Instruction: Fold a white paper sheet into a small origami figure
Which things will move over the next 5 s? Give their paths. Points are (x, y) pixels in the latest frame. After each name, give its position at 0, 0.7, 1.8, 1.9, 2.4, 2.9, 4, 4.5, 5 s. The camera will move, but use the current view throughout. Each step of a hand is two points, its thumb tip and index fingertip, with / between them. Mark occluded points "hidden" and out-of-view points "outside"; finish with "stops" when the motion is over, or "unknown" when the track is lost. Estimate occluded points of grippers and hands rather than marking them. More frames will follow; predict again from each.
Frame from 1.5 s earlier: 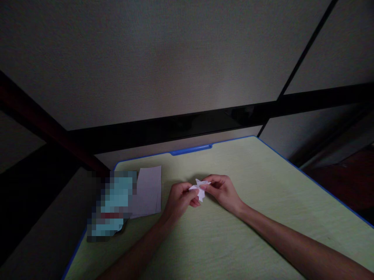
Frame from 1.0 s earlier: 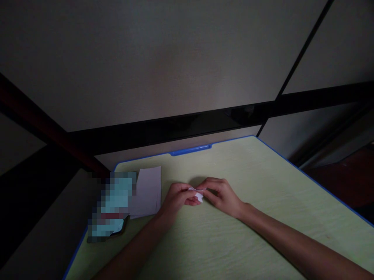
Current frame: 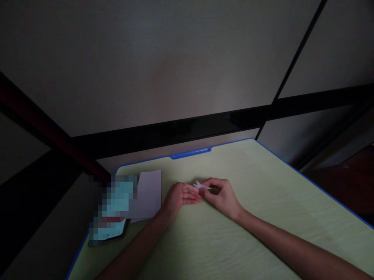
left hand: (188, 184)/(198, 192) (195, 189)/(195, 189) (195, 184)/(191, 196) (195, 185)/(190, 197) (198, 186)/(194, 198) (201, 189)/(200, 199) (203, 190)/(201, 203) (202, 189)/(203, 197) (200, 190)/(201, 197)
right hand: (201, 190)/(199, 191) (199, 191)/(198, 189) (199, 191)/(199, 188) (199, 191)/(199, 189) (199, 191)/(199, 187) (201, 188)/(202, 187) (200, 188)/(202, 187) (202, 182)/(203, 182) (201, 184)/(202, 183)

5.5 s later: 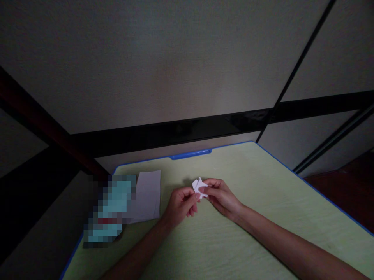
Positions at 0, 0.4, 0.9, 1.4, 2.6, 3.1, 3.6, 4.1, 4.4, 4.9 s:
white origami paper frog: (199, 187) (200, 187) (200, 191) (200, 191) (199, 201) (200, 203) (201, 205) (202, 205) (201, 202) (200, 201)
left hand: (200, 194)/(197, 204) (201, 192)/(199, 200) (198, 191)/(195, 205) (192, 186)/(193, 190) (196, 205)/(195, 202) (197, 205)/(199, 202) (194, 204)/(199, 205) (197, 203)/(203, 209) (199, 205)/(201, 212) (198, 215)/(201, 215)
right hand: (200, 190)/(200, 189) (201, 189)/(202, 188) (200, 193)/(201, 192) (200, 193)/(200, 192) (203, 204)/(201, 201) (204, 200)/(200, 203) (203, 201)/(200, 205) (204, 201)/(203, 208) (204, 205)/(206, 209) (212, 221)/(203, 214)

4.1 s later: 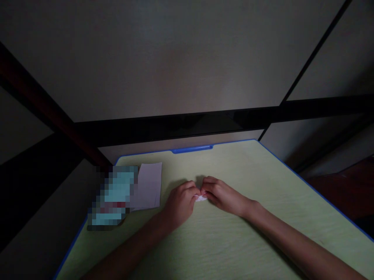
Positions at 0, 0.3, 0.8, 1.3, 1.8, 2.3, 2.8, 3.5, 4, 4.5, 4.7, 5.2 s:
white origami paper frog: (201, 197) (200, 194) (199, 193) (199, 192) (200, 191) (200, 193) (199, 191) (200, 188) (200, 187) (203, 196) (204, 196) (200, 189)
left hand: (196, 194)/(202, 201) (198, 197)/(200, 203) (197, 206)/(199, 206) (195, 208)/(202, 205) (194, 209)/(203, 204) (193, 209)/(205, 206) (197, 199)/(197, 199) (197, 194)/(197, 192) (197, 195)/(198, 196) (198, 198)/(200, 199) (201, 201)/(203, 199) (197, 195)/(197, 198)
right hand: (204, 193)/(202, 199) (204, 196)/(205, 200) (211, 212)/(202, 205) (210, 211)/(198, 200) (208, 216)/(197, 200) (206, 198)/(206, 197) (206, 196)/(206, 197) (200, 194)/(199, 195) (201, 194)/(201, 197) (202, 196)/(204, 196) (204, 199)/(205, 195) (199, 194)/(201, 197)

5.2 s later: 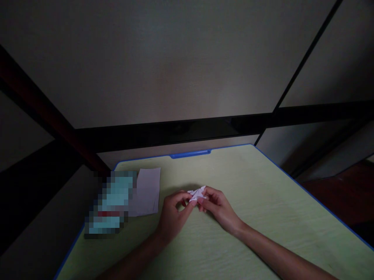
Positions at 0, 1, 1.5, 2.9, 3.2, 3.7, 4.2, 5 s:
left hand: (195, 200)/(195, 204) (195, 200)/(193, 205) (197, 199)/(196, 212) (197, 197)/(195, 213) (197, 202)/(196, 217) (191, 195)/(195, 209) (197, 200)/(199, 215) (191, 195)/(191, 197)
right hand: (197, 198)/(199, 202) (198, 195)/(201, 207) (197, 197)/(202, 208) (200, 197)/(202, 211) (198, 203)/(202, 219) (200, 196)/(200, 210) (201, 199)/(205, 210) (195, 204)/(196, 200)

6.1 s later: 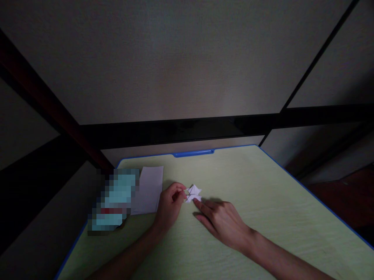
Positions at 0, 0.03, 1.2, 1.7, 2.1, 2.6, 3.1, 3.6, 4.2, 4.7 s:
white origami paper frog: (193, 193) (193, 194) (182, 183) (182, 183) (183, 184) (190, 185) (191, 185) (198, 198) (195, 192) (203, 199)
left hand: (185, 192)/(186, 192) (184, 192)/(186, 192) (184, 193)/(186, 192) (174, 187)/(170, 178) (179, 191)/(183, 183) (178, 184)/(179, 189) (190, 196)/(195, 184) (191, 199)/(198, 189) (192, 193)/(194, 197) (200, 201)/(202, 207)
right hand: (198, 216)/(193, 202) (198, 216)/(194, 202) (205, 204)/(199, 192) (205, 203)/(199, 192) (206, 203)/(199, 193) (207, 203)/(200, 194) (207, 200)/(202, 197) (205, 201)/(200, 201) (200, 203)/(206, 190) (202, 202)/(206, 198)

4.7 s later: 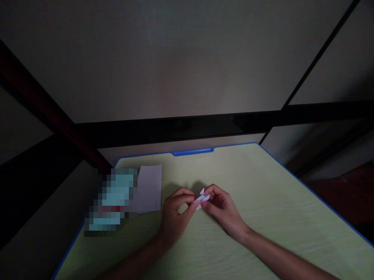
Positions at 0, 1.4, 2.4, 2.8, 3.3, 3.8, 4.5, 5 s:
white origami paper frog: (202, 199) (196, 195) (196, 197) (196, 196) (194, 194) (194, 195) (195, 196) (197, 193)
left hand: (199, 201)/(201, 207) (193, 191)/(194, 190) (199, 208)/(200, 204) (199, 208)/(201, 203) (198, 205)/(198, 197) (197, 206)/(201, 201) (198, 208)/(203, 204) (197, 207)/(201, 194)
right hand: (201, 202)/(205, 198) (201, 204)/(202, 194) (203, 203)/(202, 193) (203, 203)/(202, 193) (200, 203)/(201, 194) (201, 208)/(199, 209) (199, 203)/(202, 203) (202, 196)/(203, 198)

